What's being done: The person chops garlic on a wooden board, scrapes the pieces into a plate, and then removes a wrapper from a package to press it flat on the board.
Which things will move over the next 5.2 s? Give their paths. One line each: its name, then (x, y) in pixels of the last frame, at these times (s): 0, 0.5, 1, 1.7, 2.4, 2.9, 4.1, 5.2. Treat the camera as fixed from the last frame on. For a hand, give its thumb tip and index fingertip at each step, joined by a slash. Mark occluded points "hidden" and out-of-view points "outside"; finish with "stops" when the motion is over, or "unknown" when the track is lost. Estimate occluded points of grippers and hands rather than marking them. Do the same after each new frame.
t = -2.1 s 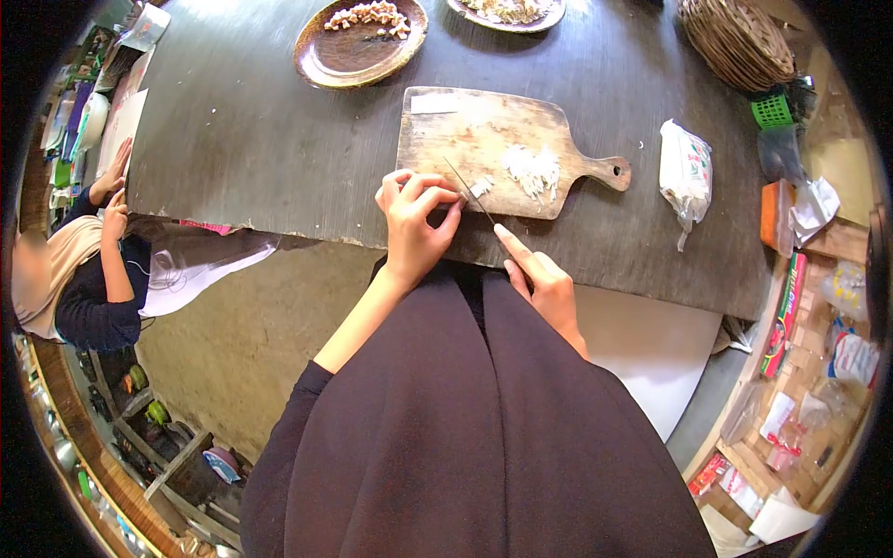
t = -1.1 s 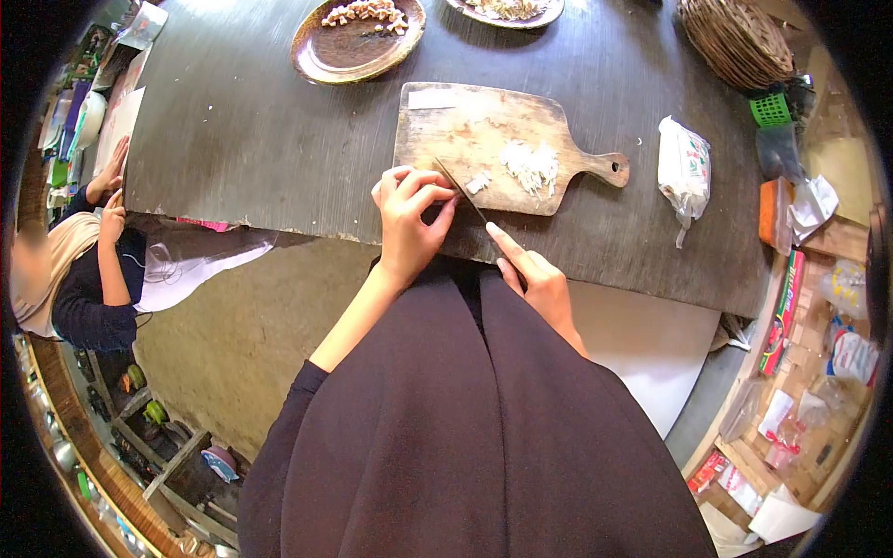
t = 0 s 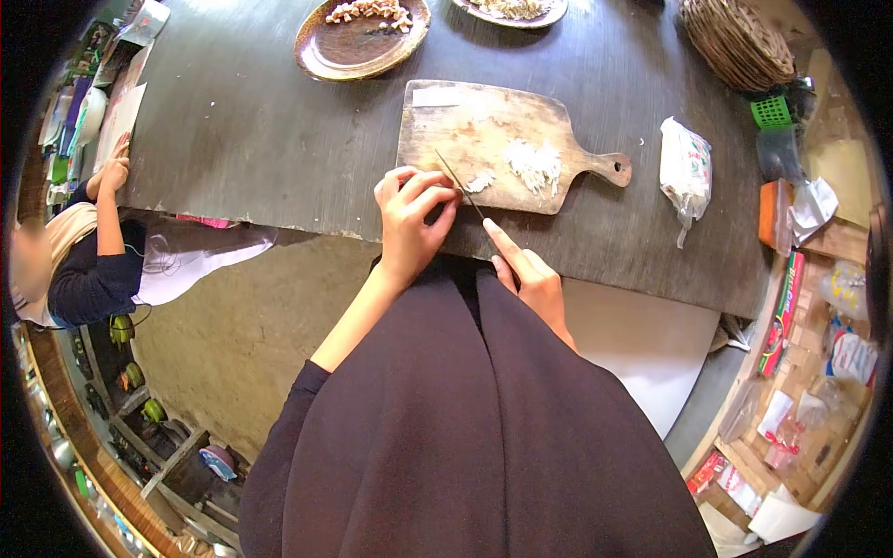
kitchen knife with dark handle: (476, 208) (475, 206) (482, 212) (516, 194) (506, 178) (514, 183) (493, 215) (499, 220)
flat white rectangular food slice: (435, 96) (435, 96) (435, 96) (440, 98) (436, 105) (434, 105) (433, 176) (448, 166)
left hand: (453, 203)/(451, 195) (454, 203)/(452, 194) (430, 181)/(433, 169) (432, 114)/(428, 84) (430, 116)/(424, 97) (421, 113)/(412, 105) (420, 184)/(416, 151) (446, 182)/(442, 166)
right hand: (497, 261)/(491, 223) (496, 256)/(492, 218) (509, 264)/(504, 225) (533, 241)/(532, 202) (518, 219)/(527, 177) (525, 229)/(535, 189) (516, 270)/(513, 234) (517, 270)/(514, 233)

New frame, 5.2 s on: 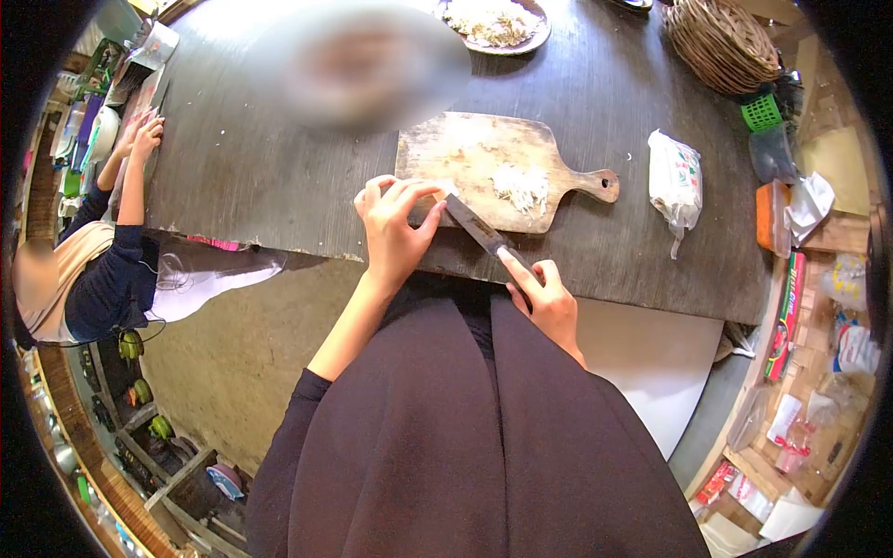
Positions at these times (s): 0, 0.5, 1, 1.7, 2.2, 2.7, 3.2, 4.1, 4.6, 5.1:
kitchen knife with dark handle: (490, 240) (504, 236) (511, 235) (507, 233) (505, 233) (503, 232) (503, 231) (532, 220) (518, 227) (504, 229)
flat white rectangular food slice: (440, 191) (445, 190) (447, 190) (448, 189) (446, 190) (444, 189) (444, 190) (460, 194) (461, 190) (460, 185)
left hand: (439, 206)/(434, 192) (443, 206)/(443, 192) (447, 203)/(444, 192) (445, 203)/(444, 193) (445, 202)/(446, 191) (442, 209)/(445, 194) (433, 226)/(438, 198) (447, 198)/(451, 180) (462, 207)/(451, 190) (452, 214)/(459, 194)
right hand: (509, 287)/(504, 252) (524, 288)/(521, 255) (533, 287)/(532, 252) (531, 284)/(526, 250) (528, 283)/(524, 249) (526, 283)/(523, 249) (528, 281)/(525, 247) (548, 277)/(554, 241) (548, 275)/(544, 239) (528, 281)/(521, 243)

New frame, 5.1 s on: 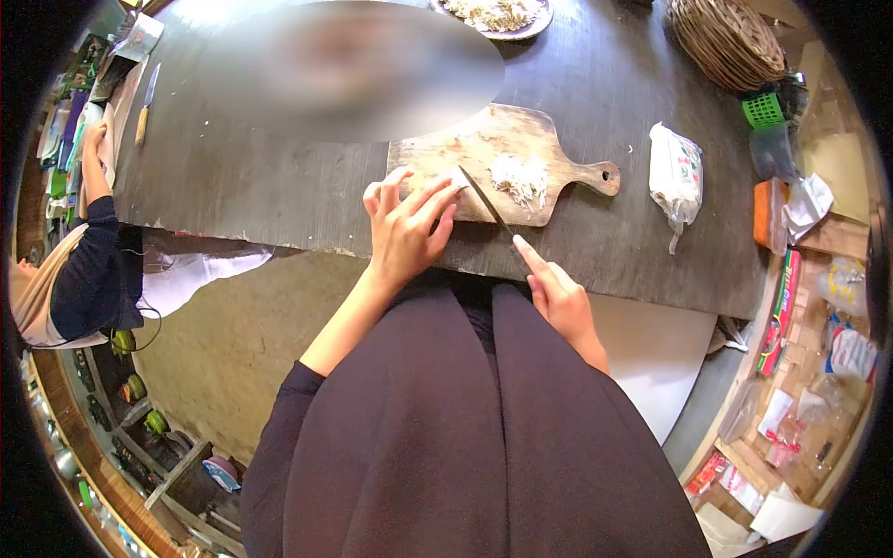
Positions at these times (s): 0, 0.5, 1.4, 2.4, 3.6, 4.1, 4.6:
kitchen knife with dark handle: (502, 223) (488, 226) (488, 231) (523, 227) (493, 229) (489, 230) (486, 229)
right hand: (527, 278)/(521, 239) (508, 279)/(505, 238) (512, 289)/(501, 249) (537, 280)/(536, 241) (506, 283)/(502, 246) stops

